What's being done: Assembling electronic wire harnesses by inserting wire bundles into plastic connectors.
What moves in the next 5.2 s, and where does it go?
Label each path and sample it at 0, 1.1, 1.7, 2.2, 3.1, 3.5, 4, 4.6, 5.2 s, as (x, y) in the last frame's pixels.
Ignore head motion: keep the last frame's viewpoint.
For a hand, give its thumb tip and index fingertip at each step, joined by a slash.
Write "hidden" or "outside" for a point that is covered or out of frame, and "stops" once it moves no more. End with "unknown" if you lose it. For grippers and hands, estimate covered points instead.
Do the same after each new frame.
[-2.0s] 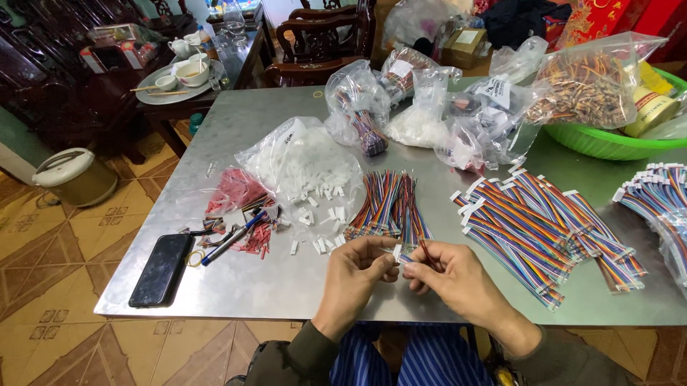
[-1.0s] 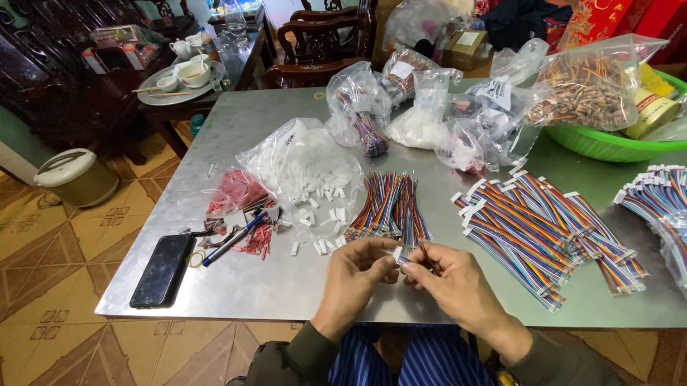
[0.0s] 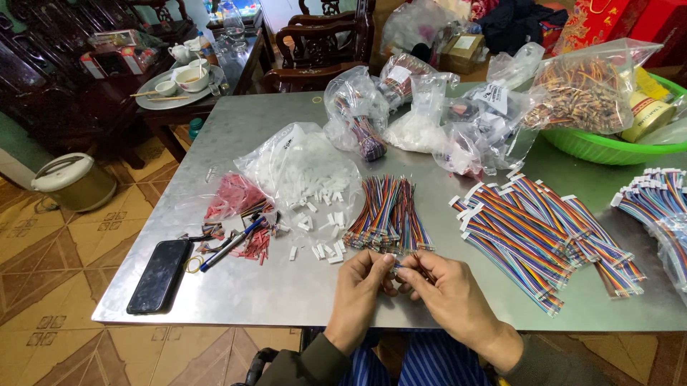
rainbow ribbon wire bundle: (419, 284) (428, 302) (440, 290) (403, 261) (406, 261) (428, 273) (443, 302) (439, 329) (446, 318)
small white plastic connector: (393, 266) (395, 268) (432, 227) (388, 199) (400, 200) (427, 212) (413, 240) (388, 278) (394, 276)
left hand: (390, 256)/(387, 274) (390, 255)/(383, 275) (452, 337)/(430, 334) (415, 295)/(413, 309) (415, 298)/(402, 314) (435, 316)/(421, 328) (443, 320)/(417, 301) (399, 268)/(398, 279) (397, 281)/(397, 275)
right hand: (400, 273)/(399, 277) (398, 274)/(406, 285) (434, 242)/(430, 248) (405, 287)/(407, 293) (405, 283)/(408, 291) (433, 255)/(431, 256) (438, 250)/(438, 256) (407, 279)/(409, 288) (420, 265)/(420, 273)

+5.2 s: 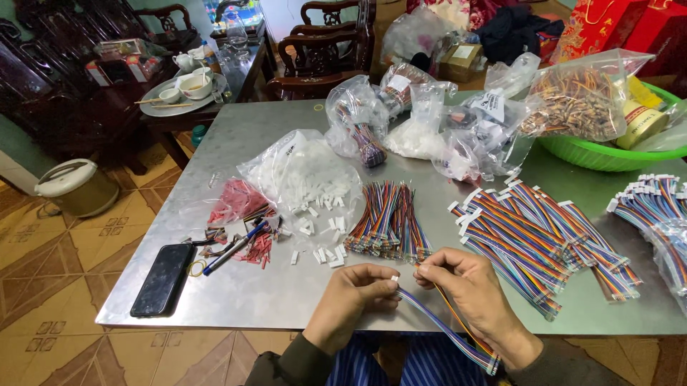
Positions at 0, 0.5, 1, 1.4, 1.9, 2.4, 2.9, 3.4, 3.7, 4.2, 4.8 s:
rainbow ribbon wire bundle: (444, 320) (448, 322) (447, 327) (442, 328) (429, 300) (428, 288) (517, 232) (517, 232) (517, 232) (499, 234) (478, 264)
rainbow ribbon wire bundle: hidden hidden hidden hidden hidden hidden hidden hidden (376, 222) (387, 224) (401, 242)
small white plastic connector: (394, 280) (400, 273) (402, 274) (404, 274) (403, 275) (399, 277) (457, 209) (457, 209) (457, 209) (454, 210) (432, 233)
left hand: (396, 284)/(397, 279) (395, 273)/(398, 265) (397, 276)/(401, 267) (404, 276)/(407, 269) (403, 278)/(403, 271) (397, 278)/(400, 269) (394, 237)/(385, 215) (363, 202)/(362, 186) (373, 255)/(364, 231) (375, 260)/(374, 242) (392, 264)/(386, 247)
right hand: (419, 268)/(419, 276) (412, 276)/(410, 284) (412, 277)/(411, 284) (413, 279)/(413, 287) (410, 278)/(414, 289) (409, 289)/(408, 295) (468, 248)/(472, 254) (448, 274)/(462, 275) (447, 274)/(462, 275) (473, 233)/(489, 230) (467, 259)/(474, 262)

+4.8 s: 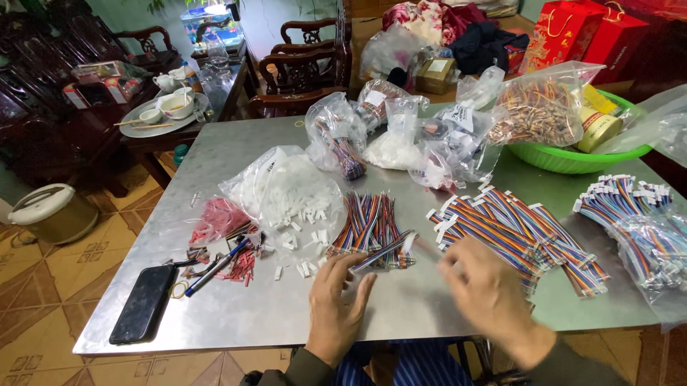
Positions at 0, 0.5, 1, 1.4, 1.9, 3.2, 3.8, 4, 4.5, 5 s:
rainbow ribbon wire bundle: (451, 270) (417, 309) (419, 312) (419, 312) (419, 311) (484, 264) stops
rainbow ribbon wire bundle: (380, 252) (380, 252) (380, 252) (380, 252) (380, 252) (385, 250) (382, 260) (391, 265) (387, 264) (399, 278)
small white plastic connector: (409, 242) (393, 296) (396, 299) (397, 299) (397, 295) (442, 231) stops
left hand: (371, 275)/(365, 258) (397, 291)/(395, 285) (394, 297)/(396, 293) (395, 294)/(397, 292) (397, 292)/(397, 313) (359, 280)/(362, 266) (390, 304)/(385, 309) (394, 307)/(390, 315) (391, 304)/(392, 314) (393, 305)/(393, 322)
right hand: (444, 266)/(451, 269) (400, 311)/(416, 315) (398, 315)/(407, 320) (401, 314)/(401, 319) (402, 309)/(405, 317) (457, 248)/(457, 244) (386, 304)/(387, 304) (386, 304)/(393, 311) (389, 304)/(390, 307) (386, 303)/(387, 304)

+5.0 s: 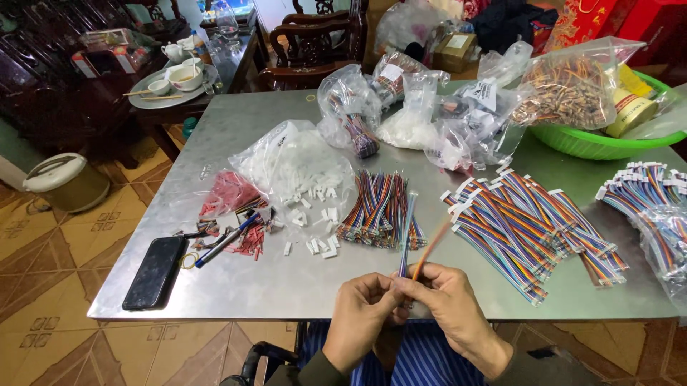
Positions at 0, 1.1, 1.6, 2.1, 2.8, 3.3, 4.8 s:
rainbow ribbon wire bundle: (411, 257) (429, 311) (425, 336) (427, 303) (418, 270) (414, 268) (420, 276)
small white plastic connector: (288, 248) (288, 248) (288, 248) (288, 248) (362, 247) (382, 257) (387, 261)
left hand: (404, 284)/(403, 300) (408, 275)/(401, 264) (404, 279)/(398, 287) (390, 270)/(385, 260) (359, 249)/(366, 249) (380, 254)/(385, 248) (387, 265)/(390, 257)
right hand: (397, 282)/(397, 282) (408, 274)/(422, 288) (398, 297)/(399, 305) (398, 276)/(391, 278) (399, 264)/(414, 279) (398, 268)/(391, 269) (400, 270)/(411, 285)

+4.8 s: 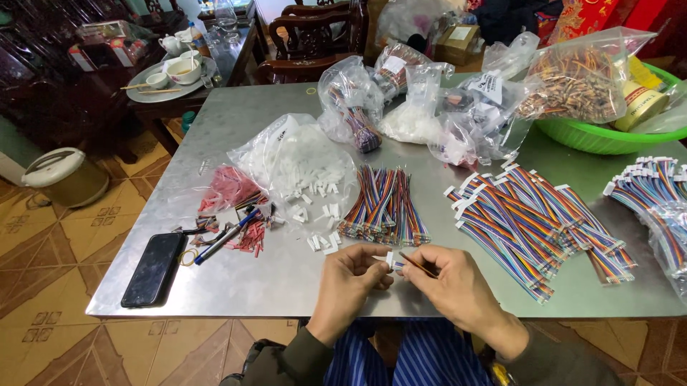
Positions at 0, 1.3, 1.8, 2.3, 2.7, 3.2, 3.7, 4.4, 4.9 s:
rainbow ribbon wire bundle: (423, 273) (420, 274) (415, 277) (414, 279) (442, 276) (398, 243) (434, 273) (421, 321) (433, 310)
small white plastic connector: (390, 258) (390, 260) (391, 257) (394, 259) (444, 214) (395, 181) (437, 212) (381, 273) (387, 277)
left hand: (390, 263)/(393, 255) (391, 264)/(393, 257) (390, 256)/(392, 272) (389, 258)/(387, 275) (459, 331)/(453, 316) (414, 284)/(412, 299) (453, 325)/(447, 336) (399, 269)/(401, 273) (399, 268)/(400, 265)
right hand: (403, 268)/(414, 282) (399, 273)/(397, 285) (397, 269)/(396, 278) (394, 273)/(400, 287) (441, 229)/(436, 232) (399, 277)/(406, 283) (439, 237)/(435, 236) (400, 283)/(410, 290) (404, 270)/(403, 276)

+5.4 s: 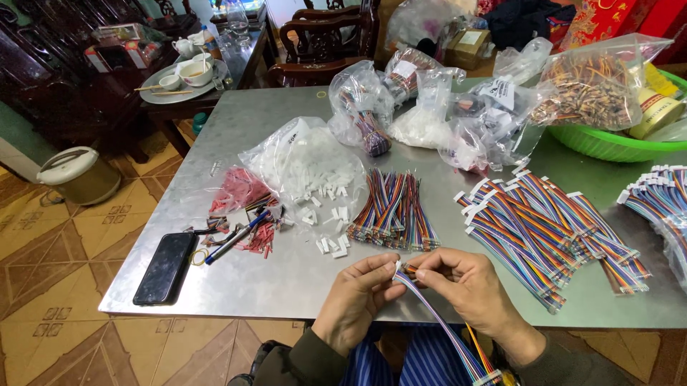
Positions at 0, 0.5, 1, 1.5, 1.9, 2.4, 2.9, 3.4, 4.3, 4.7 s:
rainbow ribbon wire bundle: (445, 320) (447, 319) (450, 320) (442, 311) (430, 292) (426, 284) (449, 302) (461, 284) (478, 270) (458, 271)
small white plastic connector: (398, 268) (400, 269) (404, 268) (401, 267) (401, 267) (396, 264) (406, 258) (423, 235) (445, 216) (433, 218)
left hand: (394, 266)/(397, 259) (395, 266)/(398, 261) (404, 276)/(405, 261) (403, 274)/(401, 263) (404, 273)/(402, 263) (398, 269)/(387, 248) (329, 266)/(321, 247) (152, 295)/(143, 277) (143, 292)/(134, 280) (368, 279)/(370, 259)
right hand: (418, 274)/(417, 280) (416, 274)/(417, 281) (420, 272)/(421, 283) (411, 275)/(409, 281) (413, 272)/(419, 286) (406, 279)/(407, 289) (436, 289)/(438, 302) (451, 267)/(457, 285) (467, 252)/(474, 268) (451, 256)/(453, 270)

